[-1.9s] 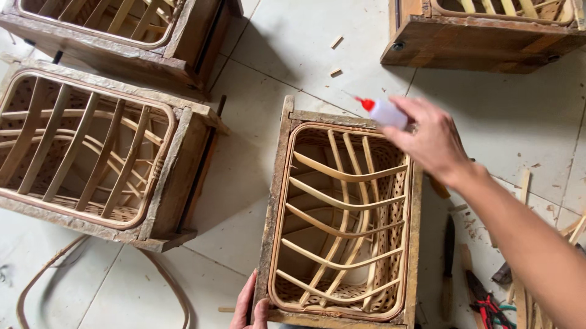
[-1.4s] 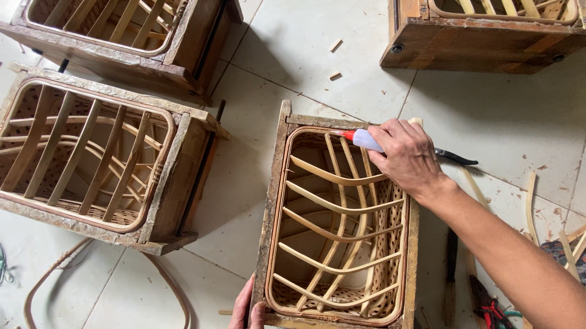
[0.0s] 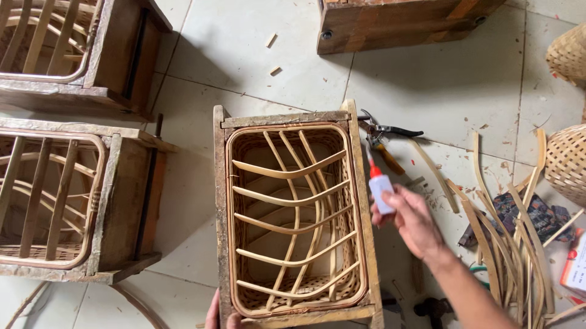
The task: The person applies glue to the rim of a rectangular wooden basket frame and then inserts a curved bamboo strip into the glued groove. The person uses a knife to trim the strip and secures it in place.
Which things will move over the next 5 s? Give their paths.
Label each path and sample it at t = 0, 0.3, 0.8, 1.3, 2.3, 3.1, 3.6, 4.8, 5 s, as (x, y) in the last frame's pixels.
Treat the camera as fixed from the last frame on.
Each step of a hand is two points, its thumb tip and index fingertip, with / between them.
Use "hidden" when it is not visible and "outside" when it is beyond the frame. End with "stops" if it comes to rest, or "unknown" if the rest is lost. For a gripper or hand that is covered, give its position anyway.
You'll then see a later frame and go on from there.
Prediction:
white glue bottle with red cap: (381, 190) (370, 189) (377, 206) (377, 271) (398, 301) (384, 304) (360, 306) (313, 307) (377, 265)
wooden frame holding a woven basket: (295, 218) (297, 221) (293, 217) (289, 215) (281, 210) (279, 217) (272, 219) (265, 221) (271, 227)
left hand: (238, 311)/(223, 290) (247, 315)/(225, 289) (248, 314)/(223, 289) (251, 312)/(222, 284) (254, 311)/(219, 280) (254, 310)/(218, 279) (255, 309)/(217, 279) (253, 310)/(209, 282) (260, 323)/(209, 295)
right hand: (382, 192)/(372, 187) (374, 190)/(370, 198) (383, 212)/(375, 218) (381, 276)/(377, 282) (396, 315)/(401, 289) (395, 319)/(386, 290) (370, 319)/(360, 291) (329, 318)/(314, 293) (379, 288)/(378, 258)

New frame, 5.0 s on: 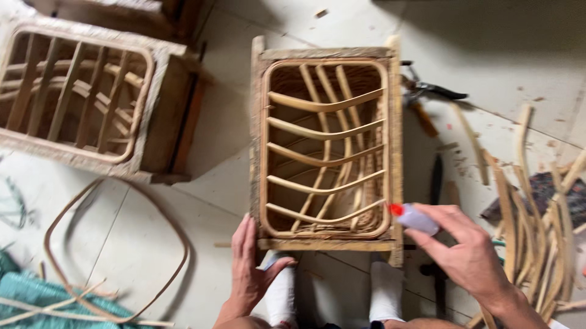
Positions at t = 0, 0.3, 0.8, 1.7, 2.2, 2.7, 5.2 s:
white glue bottle with red cap: (415, 218) (396, 246) (381, 232) (460, 163) hidden hidden (492, 108)
left hand: (287, 255)/(248, 218) (282, 252)/(238, 211) (285, 250)/(242, 210) (225, 250)/(210, 240) (242, 266)/(258, 257) (148, 283)/(155, 273) (192, 251)/(190, 247)
right hand: (414, 240)/(417, 212) (413, 251)/(403, 247) (395, 231)/(390, 240) (463, 175)/(464, 159) unknown

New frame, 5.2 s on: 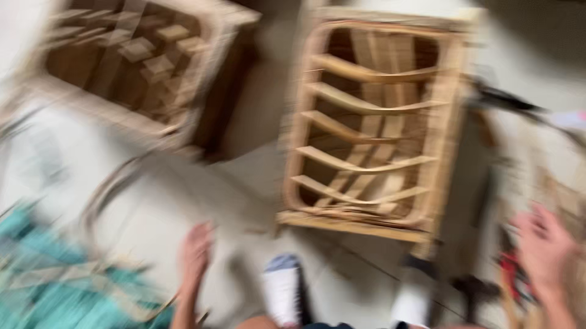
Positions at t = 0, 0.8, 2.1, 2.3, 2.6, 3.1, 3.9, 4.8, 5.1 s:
bent bamboo hoop: (137, 224) (413, 67) (447, 117) (461, 119) (447, 119) (432, 117) (400, 182) (395, 206) (364, 245)
dark-bladed knife with wooden handle: (483, 210) (524, 230) outside outside outside outside outside outside outside
left hand: (224, 229)/(222, 225) (369, 214)/(369, 199) (396, 272)/(397, 244) (404, 274)/(403, 248) (397, 274)/(397, 252) (386, 275)/(389, 253) (330, 278)/(324, 271) (280, 252)/(294, 221) (387, 229)/(375, 193)
right hand: (550, 240)/(554, 230) (507, 210)/(515, 206) (451, 296)/(418, 266) (461, 300)/(424, 265) (469, 297)/(435, 275) (477, 295)/(443, 271) (494, 259)/(458, 240) (468, 253)/(447, 268) (402, 281)/(389, 280)

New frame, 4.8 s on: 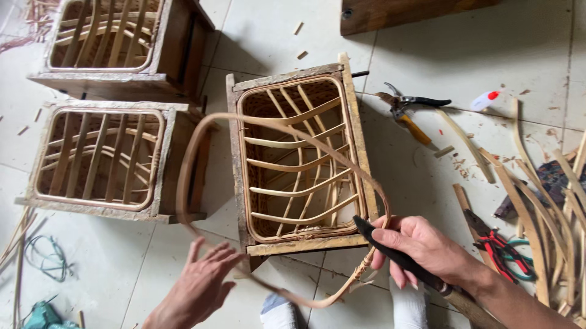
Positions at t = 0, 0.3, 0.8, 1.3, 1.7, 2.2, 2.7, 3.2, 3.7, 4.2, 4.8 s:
bent bamboo hoop: (286, 208) (285, 245) (219, 228) (257, 154) (284, 173) (166, 160) (265, 166) (269, 189) (267, 180) (268, 187) (257, 196)
dark-bladed knife with wooden handle: (430, 279) (382, 302) (387, 279) (390, 298) (416, 289) (413, 271) (391, 245) (397, 294) (412, 287) (414, 291) (396, 298)
left hand: (239, 281)/(248, 251) (296, 229)/(296, 206) (281, 292)/(288, 278) (301, 268)/(302, 259) (301, 267)/(303, 259) (233, 214)/(231, 200) (282, 267)/(273, 244) (298, 267)/(297, 251) (286, 268)/(289, 249) (283, 280)/(293, 266) (313, 269)/(315, 256)
right hand: (379, 234)/(375, 254) (335, 274)/(332, 280) (343, 261)/(337, 255) (336, 258)/(323, 234) (358, 241)/(347, 226) (374, 235)/(357, 232) (350, 202)/(337, 215) (346, 252)/(330, 227) (359, 240)/(347, 217) (361, 242)/(358, 212) (343, 257)/(340, 229)

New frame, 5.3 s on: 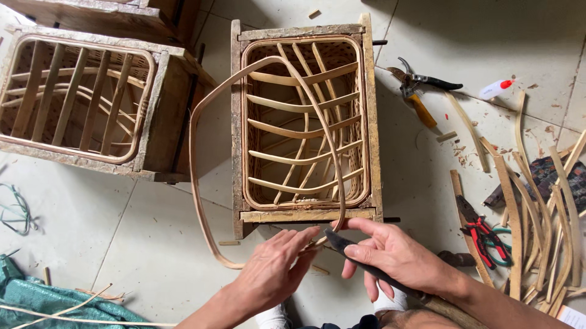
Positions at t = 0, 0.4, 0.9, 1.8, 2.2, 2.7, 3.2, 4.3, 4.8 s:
bent bamboo hoop: (267, 164) (257, 158) (241, 150) (272, 151) (278, 124) (294, 113) (287, 117) (284, 106) (255, 144)
dark-bladed knife with wooden handle: (407, 291) (401, 296) (399, 290) (409, 292) (402, 298) (400, 295) (408, 291) hidden (432, 160)
left hand: (314, 254)/(313, 230) (313, 251)/(312, 235) (313, 253)/(311, 230) (306, 273)/(302, 256) (322, 258)/(320, 234) (307, 274)/(314, 244) (295, 279)/(310, 255) (291, 244)/(295, 228) (267, 275)/(270, 255)
right hand: (351, 247)/(336, 227) (348, 260)/(334, 227) (342, 255)/(337, 229) (354, 253)/(341, 229) (348, 259)/(330, 231) (355, 261)/(332, 244) (368, 259)/(346, 242) (415, 198)/(411, 185) (395, 196)/(385, 188)

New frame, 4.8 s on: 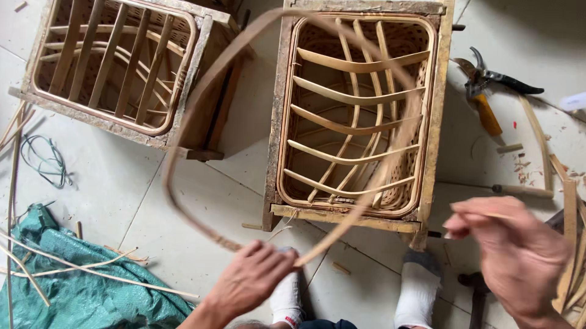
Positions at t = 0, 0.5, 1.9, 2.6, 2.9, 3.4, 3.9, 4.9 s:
bent bamboo hoop: (291, 137) (138, 244) (154, 223) stops
thin bamboo sliver: (490, 215) (370, 210) (370, 209) (366, 208) (367, 209) (367, 211) (358, 206) (363, 214)
left hand: (284, 271)/(289, 251) (201, 276)/(172, 266) (342, 244)/(345, 224) (346, 249)/(346, 236) (344, 249)/(346, 236) (347, 244)/(349, 229) (351, 222)/(361, 211) (355, 216)/(363, 210)
right hand: (449, 225)/(440, 214) (371, 218)/(373, 211) (377, 218)/(374, 209) (384, 220)/(376, 207) (381, 217)/(378, 207) (378, 217)/(374, 207) (371, 216)/(374, 214) (524, 276)/(535, 260)

